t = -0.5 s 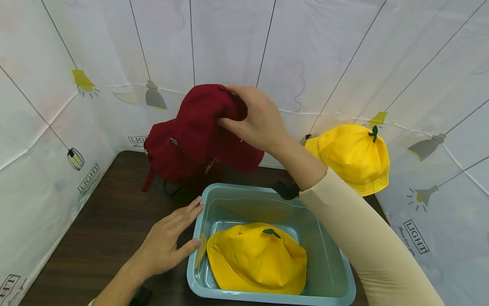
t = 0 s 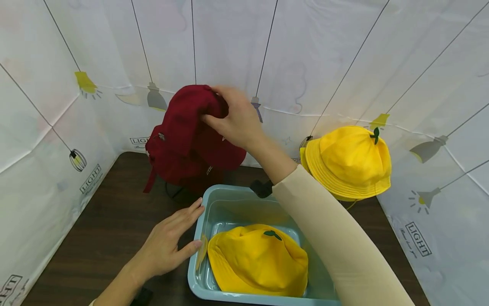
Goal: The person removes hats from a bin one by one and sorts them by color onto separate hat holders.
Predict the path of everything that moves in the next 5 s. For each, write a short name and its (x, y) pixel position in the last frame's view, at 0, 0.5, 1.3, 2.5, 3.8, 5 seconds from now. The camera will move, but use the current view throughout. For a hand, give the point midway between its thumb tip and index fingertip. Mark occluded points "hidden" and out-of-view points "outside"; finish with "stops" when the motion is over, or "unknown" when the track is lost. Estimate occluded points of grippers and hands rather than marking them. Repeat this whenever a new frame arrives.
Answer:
dark red baseball cap: (197, 127) (186, 141) (182, 148) stops
right hand: (213, 104) (198, 117) (200, 140) (211, 140) (261, 169) (271, 216)

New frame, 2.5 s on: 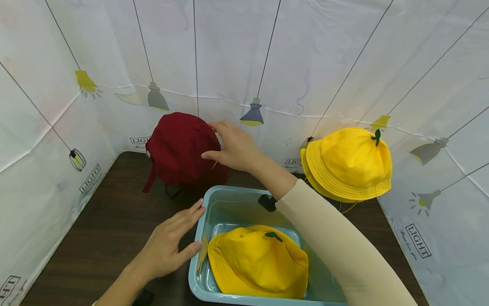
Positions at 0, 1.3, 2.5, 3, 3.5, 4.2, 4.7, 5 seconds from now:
yellow bucket hat with green sprout: (259, 262) (259, 262) (259, 262) (259, 262) (259, 261) (260, 259) (263, 253) (266, 248)
right hand: (212, 140) (262, 170) (272, 217) (271, 229) (271, 233) (278, 233) (284, 227) (290, 221)

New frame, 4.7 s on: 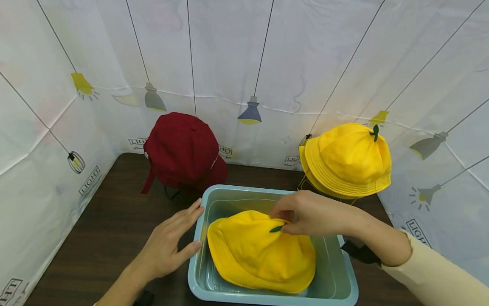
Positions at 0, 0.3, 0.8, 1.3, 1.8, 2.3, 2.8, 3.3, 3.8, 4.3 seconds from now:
yellow bucket hat with green sprout: (261, 252) (264, 247) (269, 239) (275, 231) (281, 224) (309, 205) (332, 185) (354, 165) (374, 146) (388, 134)
right hand: (282, 225) (288, 220) (298, 211) (308, 199) (316, 191) (338, 173) (364, 149) (389, 121) (415, 95) (429, 81)

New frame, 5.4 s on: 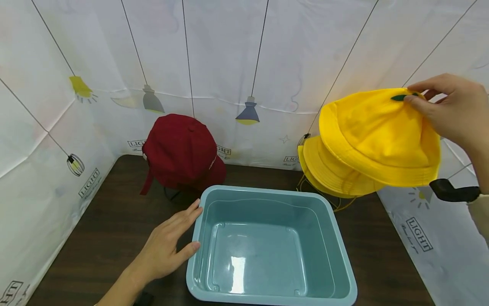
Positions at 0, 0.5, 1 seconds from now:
yellow bucket hat with green sprout: (380, 136) (369, 145) hidden
right hand: (415, 94) (396, 107) unknown

